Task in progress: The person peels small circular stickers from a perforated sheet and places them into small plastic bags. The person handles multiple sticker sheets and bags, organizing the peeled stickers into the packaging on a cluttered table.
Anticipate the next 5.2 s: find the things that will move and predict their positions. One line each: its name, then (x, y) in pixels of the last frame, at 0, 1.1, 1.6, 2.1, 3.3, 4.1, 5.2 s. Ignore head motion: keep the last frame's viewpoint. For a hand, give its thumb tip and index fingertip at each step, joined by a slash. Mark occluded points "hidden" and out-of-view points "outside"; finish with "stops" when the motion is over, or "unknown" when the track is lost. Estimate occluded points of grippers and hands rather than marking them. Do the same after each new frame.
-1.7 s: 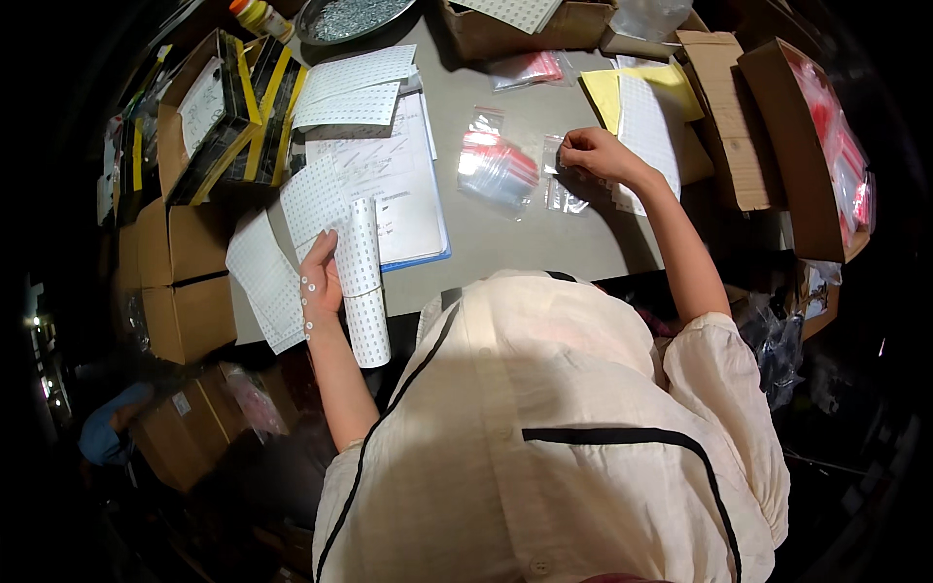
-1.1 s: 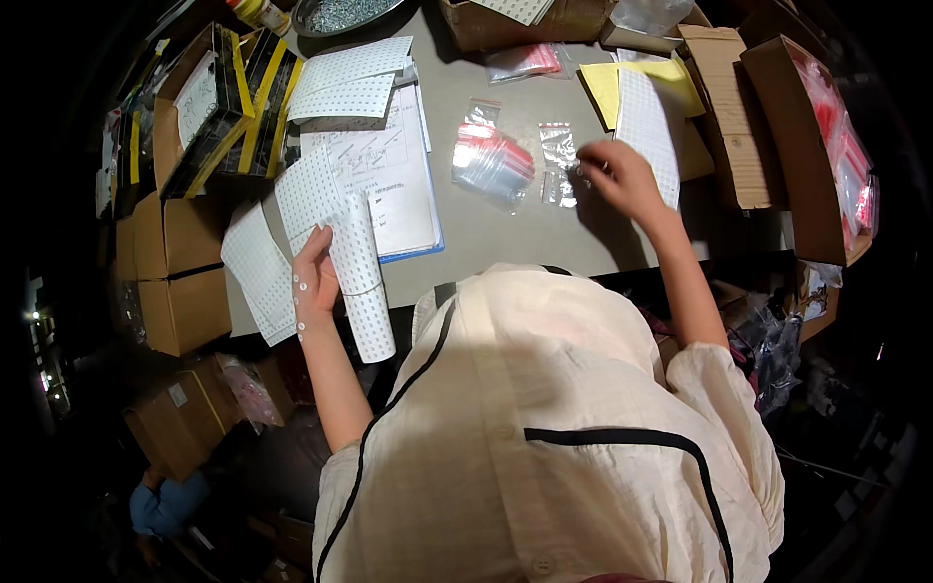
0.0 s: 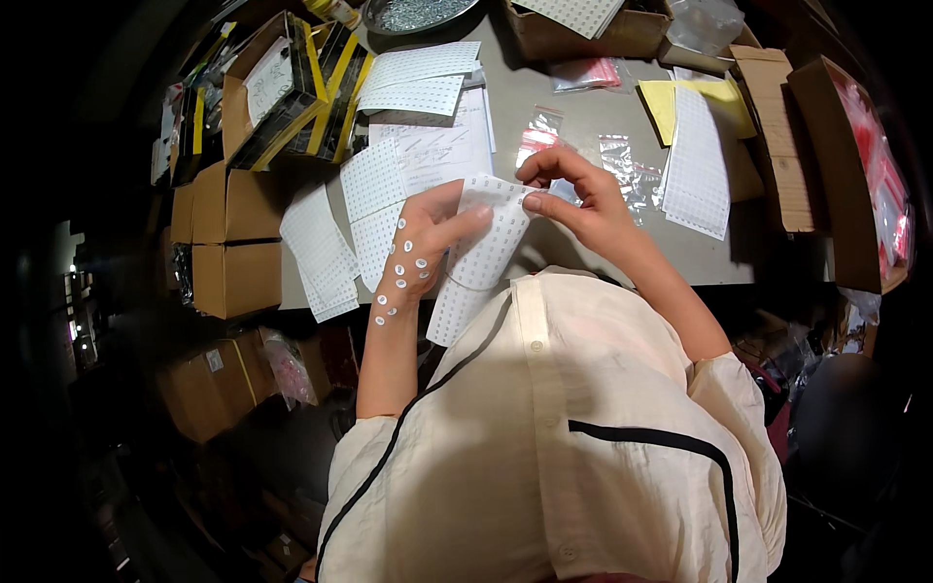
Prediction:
banded bundle of white sticker sheets: (475, 259) (484, 243) (479, 247) (483, 250) (467, 254) (464, 250) (452, 248)
left hand: (490, 212)/(497, 190) (493, 183)/(501, 178) (486, 186)/(493, 183) (497, 200)/(502, 191) (499, 198)/(497, 166) (510, 193)/(514, 178) (455, 188)/(455, 178)
right hand: (532, 204)/(526, 178) (526, 203)/(525, 192) (633, 203)/(637, 195) (564, 210)/(557, 170) (525, 192)/(529, 153) (532, 182)/(539, 167) (604, 236)/(597, 222)

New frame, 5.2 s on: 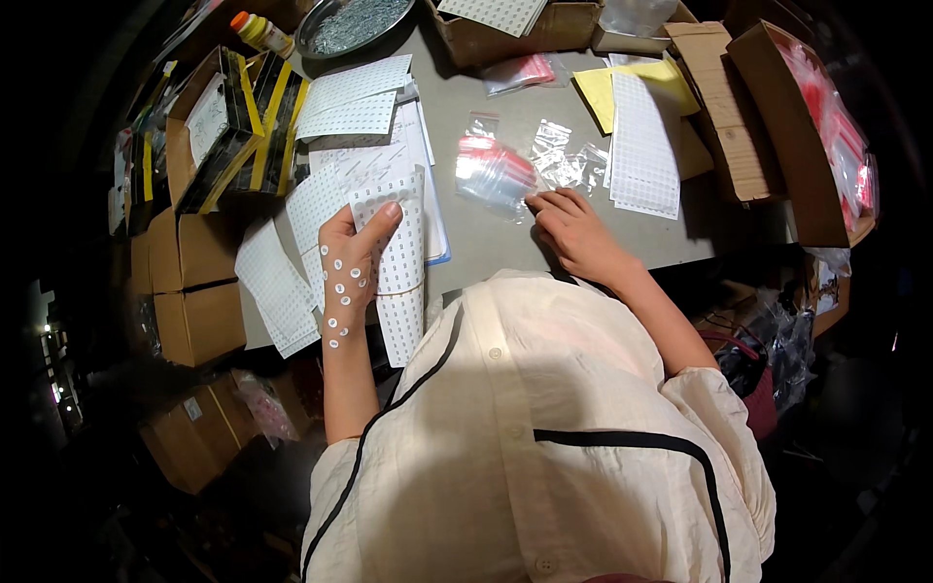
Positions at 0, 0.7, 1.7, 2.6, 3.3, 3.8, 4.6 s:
banded bundle of white sticker sheets: (399, 268) (416, 270) (423, 252) (437, 243) (451, 233) (438, 249) (426, 241)
left hand: (394, 208)/(393, 197) (428, 210)/(428, 200) (446, 190)/(441, 183) (428, 170)/(433, 169) (452, 172)/(451, 162) (456, 183)/(459, 172) (420, 165)/(419, 158)
right hand: (554, 233)/(545, 221) (546, 197)/(548, 185) (478, 189)/(486, 158) (464, 180)/(479, 167) (490, 180)/(499, 165) (488, 177)/(492, 160) (508, 208)/(510, 198)

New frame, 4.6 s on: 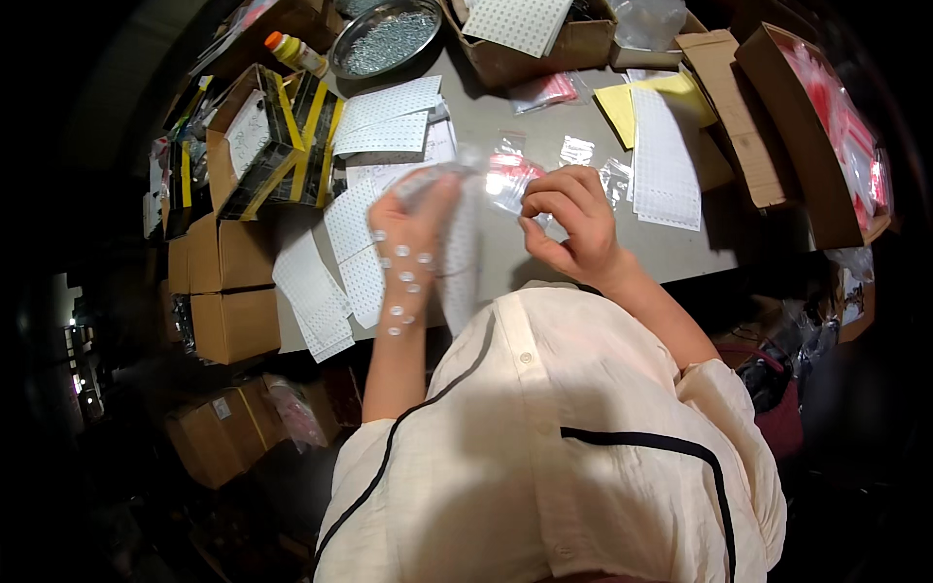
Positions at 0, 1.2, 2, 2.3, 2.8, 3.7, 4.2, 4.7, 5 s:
banded bundle of white sticker sheets: (458, 251) (434, 276) (449, 271) (411, 278) (406, 267) (396, 274) (402, 281) stops
left hand: (452, 180)/(451, 174) (426, 219)/(426, 209) (440, 220)/(445, 209) (396, 232)/(400, 218) (375, 232)/(366, 218) (384, 228)/(387, 212) (389, 226)/(398, 220) stops
right hand: (534, 220)/(535, 211) (586, 220)/(589, 222) (503, 228)/(480, 185) (459, 233)/(434, 194) (410, 232)/(405, 206) (399, 223)/(396, 206) (406, 227)/(407, 216) (405, 228)/(402, 216) (407, 222)/(408, 210)

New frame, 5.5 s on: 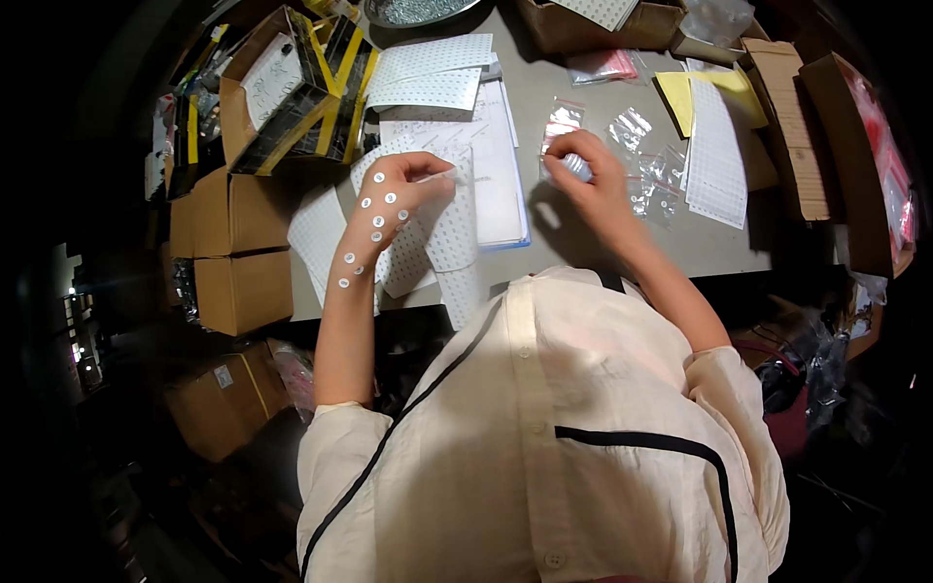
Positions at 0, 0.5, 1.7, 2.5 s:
left hand: (450, 186)/(452, 179) (475, 186)/(466, 178) (436, 178)/(431, 162) (452, 176)/(450, 167)
right hand: (550, 166)/(554, 157) (608, 204)/(606, 195) (465, 178)/(468, 153) (476, 174)/(476, 166)

